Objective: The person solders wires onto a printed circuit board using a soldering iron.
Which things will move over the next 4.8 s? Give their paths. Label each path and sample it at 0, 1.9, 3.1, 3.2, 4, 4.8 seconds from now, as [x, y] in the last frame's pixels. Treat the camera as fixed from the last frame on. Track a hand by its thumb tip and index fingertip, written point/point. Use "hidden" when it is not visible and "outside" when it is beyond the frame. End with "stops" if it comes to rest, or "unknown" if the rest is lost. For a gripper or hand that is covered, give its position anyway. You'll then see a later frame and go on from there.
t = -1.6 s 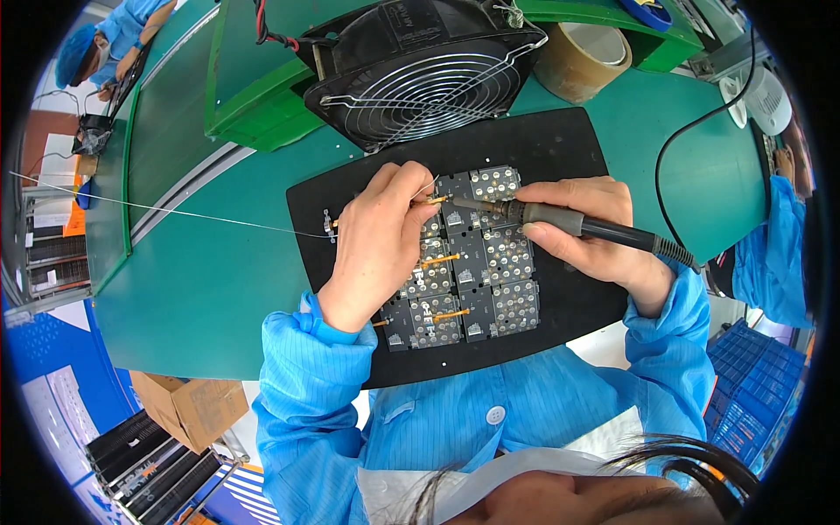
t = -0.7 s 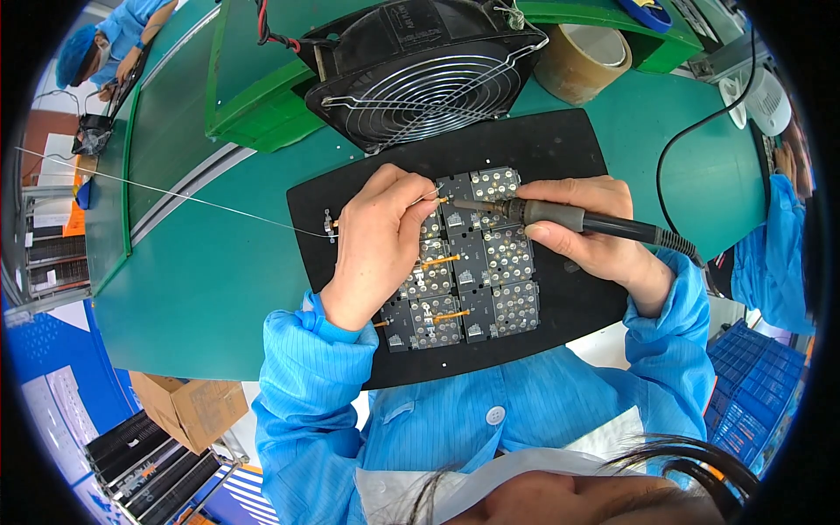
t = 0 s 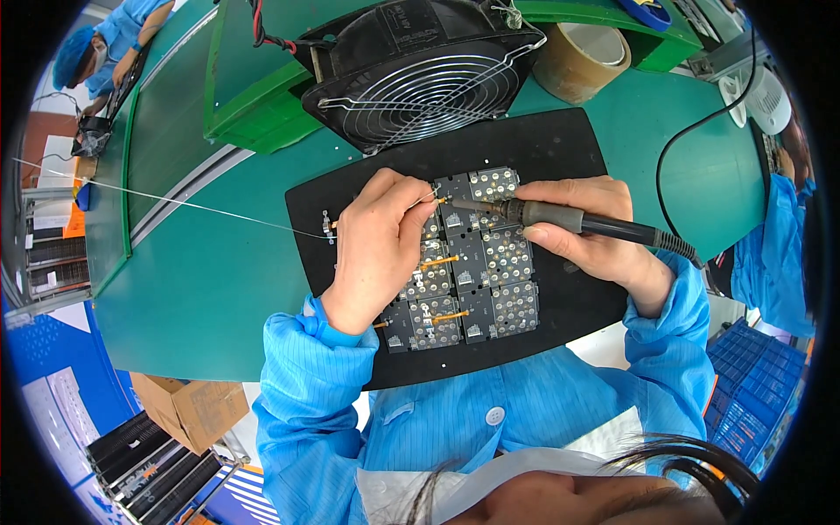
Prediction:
soldering iron: [568, 218] [570, 218] [577, 286] stops
thin solder wire: [223, 213] [225, 212] [220, 235] [225, 238] [230, 232] [236, 259]
left hand: [423, 203]/[425, 197] [423, 202]/[424, 197] [415, 275]/[418, 268] [416, 275]/[419, 267] [431, 264]/[435, 258] [431, 253]/[428, 248]
right hand: [525, 240]/[524, 194] [526, 241]/[525, 195] [534, 298]/[534, 258] stops

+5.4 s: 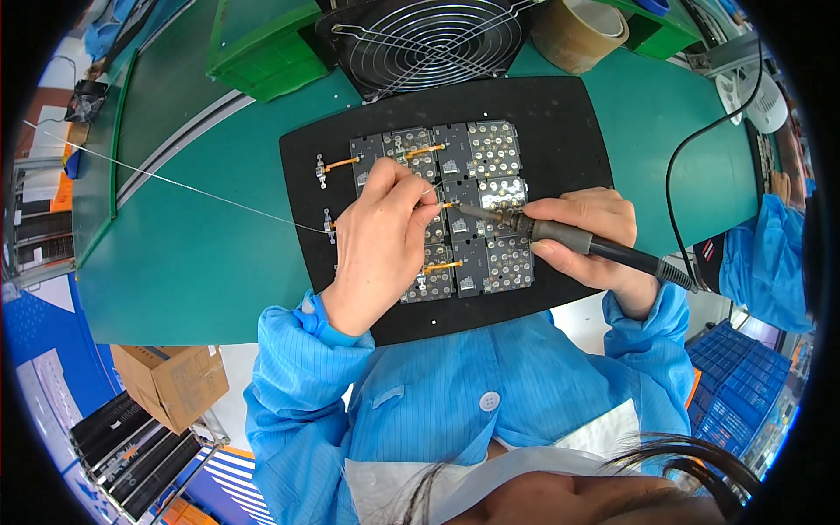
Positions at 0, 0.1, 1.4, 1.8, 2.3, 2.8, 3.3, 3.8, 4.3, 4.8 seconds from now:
soldering iron: [576, 239] [576, 238] [577, 236] [576, 236] [623, 218] [653, 147] [580, 292] [572, 297] stops
thin solder wire: [226, 201] [226, 203] hidden [227, 206] [223, 207] [203, 236] [210, 248] [215, 259] [219, 268] [223, 261]
right hand: [530, 252]/[530, 209] [531, 251]/[530, 210] [530, 254]/[531, 208] [530, 257]/[529, 211] [576, 228]/[580, 178] [619, 136]/[633, 98] [534, 301]/[536, 260] stops

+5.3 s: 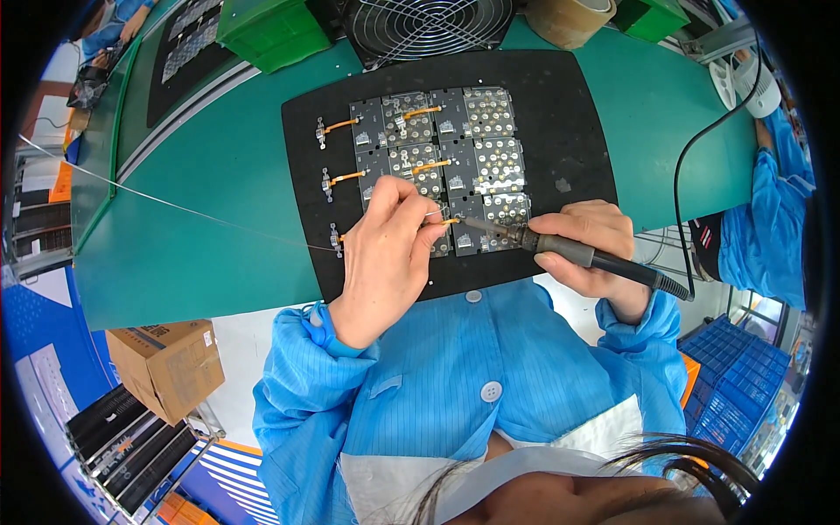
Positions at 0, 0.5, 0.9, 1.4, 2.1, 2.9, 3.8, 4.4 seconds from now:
soldering iron: [579, 253] [579, 253] [578, 251] [580, 253] [580, 258] [691, 93] [637, 168] [564, 214]
thin solder wire: [223, 222] [220, 220] [221, 219] [223, 223] [224, 223] [187, 263] [135, 281] [106, 244]
black tray of circuit boards: [449, 169] [449, 169] [449, 169] [449, 169] [449, 169] [450, 180] [444, 176] [343, 201]
left hand: [431, 227]/[429, 216] [430, 222]/[429, 213] [429, 219]/[430, 210] [430, 224]/[431, 215] [433, 227]/[433, 216] [306, 230]/[300, 235] [288, 283]/[311, 265] [277, 283]/[281, 250]
right hand: [534, 261]/[534, 225] [533, 261]/[533, 223] [532, 262]/[532, 221] [534, 265]/[534, 224] [536, 267]/[535, 228] [675, 89]/[680, 60] [619, 155]/[624, 132] [540, 212]/[537, 182]

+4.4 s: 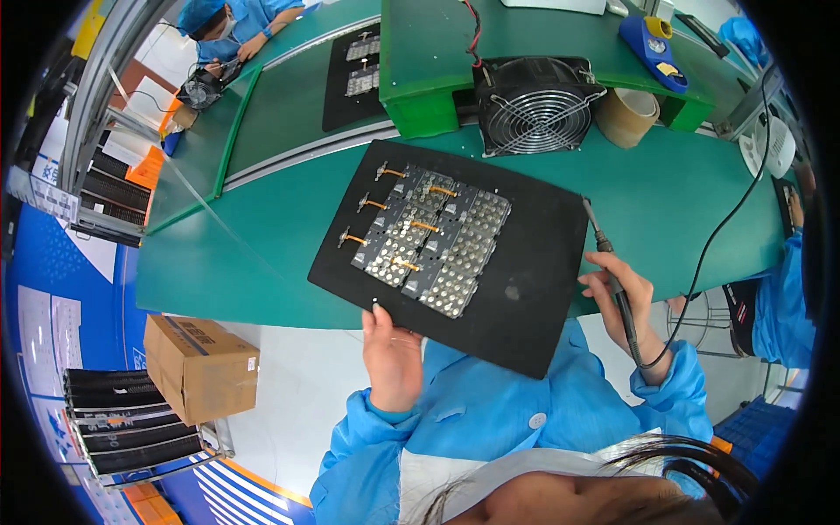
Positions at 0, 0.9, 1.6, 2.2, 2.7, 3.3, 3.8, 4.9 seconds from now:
soldering iron: [614, 280] [619, 249] [617, 257] [611, 249] [611, 244] [618, 249] [616, 239] hidden
thin solder wire: [223, 226] [182, 160] [267, 99] [241, 147] [250, 142] [254, 144] stops
black tray of circuit boards: [453, 249] [277, 88] [354, 60] stops
left hand: [375, 308]/[383, 284] [233, 137]/[235, 132] [343, 88]/[355, 87] [307, 130]/[306, 125] [317, 128]/[316, 126] [326, 130]/[317, 132] [313, 129]/[312, 127] [297, 127]/[314, 122]
right hand: [595, 279]/[595, 253] [603, 257]/[605, 230] [604, 258]/[607, 232] [594, 249]/[599, 223] [596, 247]/[600, 221] [600, 249]/[607, 222] [603, 243]/[610, 216] unknown

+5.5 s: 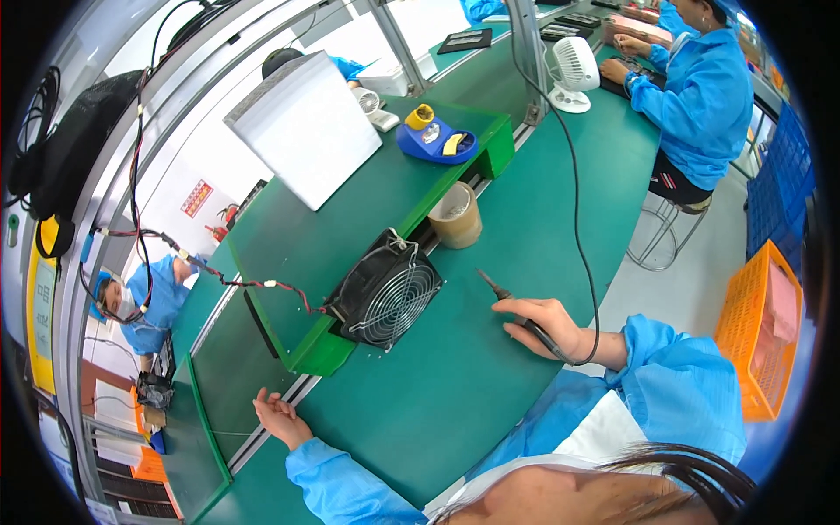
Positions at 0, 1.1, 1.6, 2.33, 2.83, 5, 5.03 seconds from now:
soldering iron: [525, 318] [522, 317] [527, 318] [540, 301] [524, 323] [490, 396] [492, 398]
black tray of circuit boards: hidden [199, 261] [199, 261] [199, 261] [234, 378] [408, 437] [411, 435]
left hand: [251, 401]/[261, 389] [244, 408]/[253, 394] [218, 468]/[227, 464] [230, 450]/[240, 449] [245, 448]/[237, 447] [468, 465]/[481, 449] [472, 465]/[486, 450]
right hand: [512, 329]/[499, 310] [512, 326]/[500, 308] [516, 329]/[502, 311] [527, 309]/[514, 291] [511, 331]/[495, 314] [482, 424]/[457, 397] [482, 425]/[458, 397]

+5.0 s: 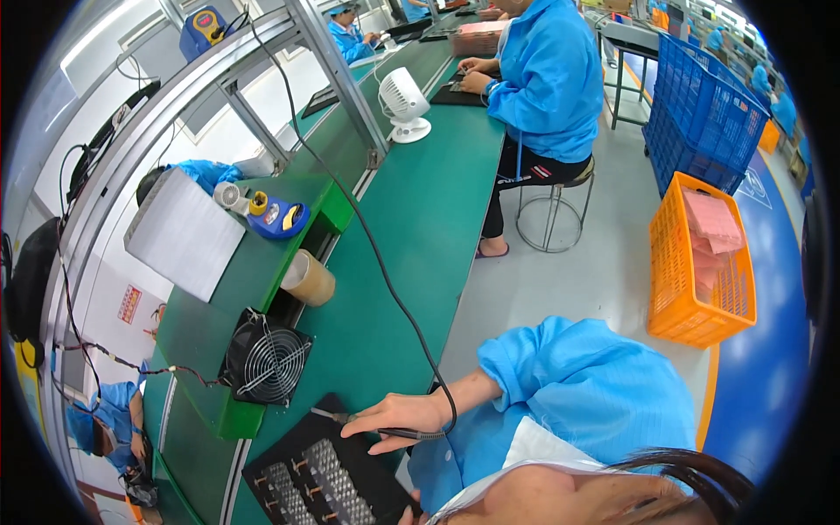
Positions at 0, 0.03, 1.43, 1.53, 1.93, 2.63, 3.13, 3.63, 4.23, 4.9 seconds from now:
soldering iron: [378, 428] [379, 429] [406, 313] [399, 319] [372, 423] [361, 413] [323, 404] [333, 398] stops
thin solder wire: hidden hidden [220, 517] outside [312, 518] outside outside [232, 519] [232, 518] [234, 511]
black tray of circuit boards: [328, 478] [329, 475] [372, 400] [372, 410] stops
left hand: [404, 493]/[415, 475] [407, 492]/[419, 475] [295, 516]/[301, 503] outside/[288, 512] [415, 446]/[414, 433] [365, 474]/[361, 465] [280, 480]/[275, 478] [289, 465]/[282, 462] [289, 464]/[280, 460] [293, 454]/[285, 451]
right hand: [379, 454]/[347, 435] [379, 454]/[347, 435] [400, 321]/[375, 310] [394, 330]/[367, 319] [384, 450]/[345, 437] [377, 432]/[342, 434] [330, 423]/[299, 409] [332, 418]/[312, 406] stops

